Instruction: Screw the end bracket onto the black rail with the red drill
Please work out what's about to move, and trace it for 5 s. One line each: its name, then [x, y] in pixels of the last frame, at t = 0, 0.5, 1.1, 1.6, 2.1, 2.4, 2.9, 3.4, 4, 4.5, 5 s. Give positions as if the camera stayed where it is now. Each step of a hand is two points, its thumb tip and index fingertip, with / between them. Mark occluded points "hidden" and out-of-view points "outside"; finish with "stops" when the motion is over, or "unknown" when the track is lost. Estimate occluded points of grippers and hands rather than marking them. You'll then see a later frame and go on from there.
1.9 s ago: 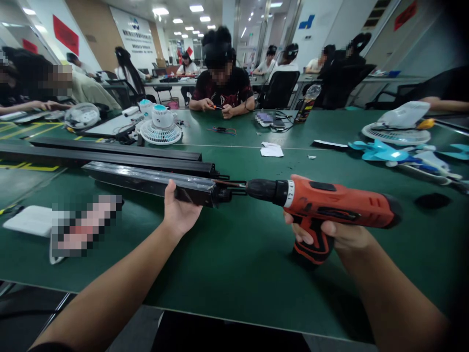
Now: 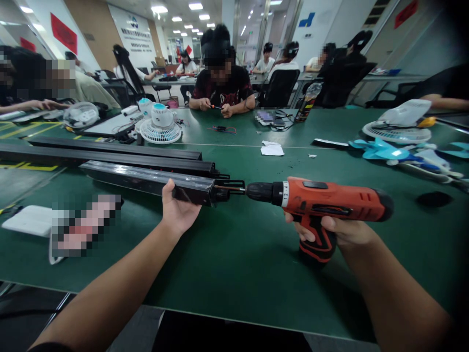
left hand: [172, 176]/[189, 169] [171, 175]/[188, 168] [167, 173]/[186, 168] [167, 173]/[184, 166] [151, 180]/[183, 172] [149, 181]/[176, 172] [151, 181]/[176, 173] [151, 180]/[175, 172] [148, 176]/[174, 168] [150, 177]/[176, 168] [150, 175]/[179, 166]
right hand: [324, 222]/[296, 208] [309, 230]/[288, 205] [295, 232]/[282, 210] unknown

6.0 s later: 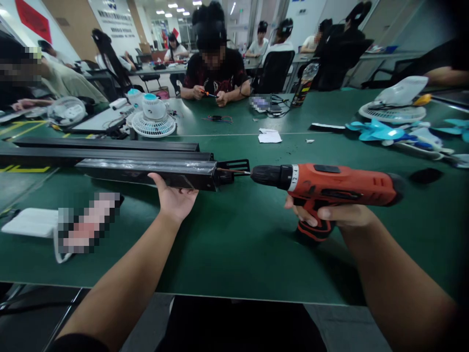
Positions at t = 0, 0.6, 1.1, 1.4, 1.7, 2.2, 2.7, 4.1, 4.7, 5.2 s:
left hand: [144, 169]/[177, 170] [145, 167]/[178, 164] [147, 167]/[179, 161] stops
right hand: [321, 216]/[291, 198] [315, 215]/[289, 201] [315, 216]/[291, 197] [314, 216]/[290, 198] [314, 215]/[291, 196] [306, 209]/[287, 191] [306, 207]/[292, 193] [305, 202]/[285, 199] [306, 211]/[292, 196] [310, 212]/[291, 193]

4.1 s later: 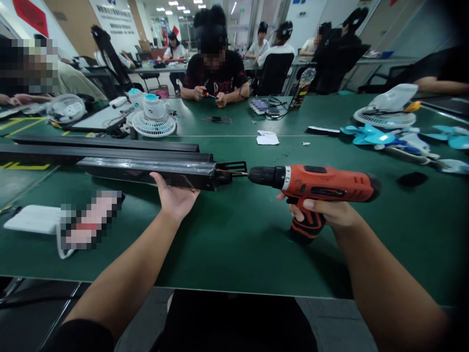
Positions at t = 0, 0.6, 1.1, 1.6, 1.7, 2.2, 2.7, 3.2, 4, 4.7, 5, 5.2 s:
right hand: [298, 203]/[281, 199] [299, 211]/[287, 197] [303, 212]/[286, 194] [304, 214]/[286, 196] [304, 214]/[286, 200] [307, 212]/[288, 199] [306, 212]/[288, 199] [306, 212]/[288, 199] [308, 212]/[287, 200] [307, 212]/[287, 201] [305, 211]/[287, 200] [301, 209]/[286, 202]

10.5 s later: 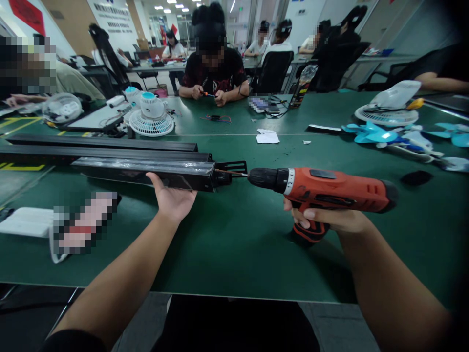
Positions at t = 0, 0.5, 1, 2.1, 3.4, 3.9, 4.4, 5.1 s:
right hand: [300, 213]/[286, 208] [299, 213]/[285, 207] [299, 213]/[283, 206] [300, 209]/[284, 209] [302, 210]/[285, 209] [305, 213]/[285, 198] [304, 212]/[284, 198] [305, 212]/[286, 206]

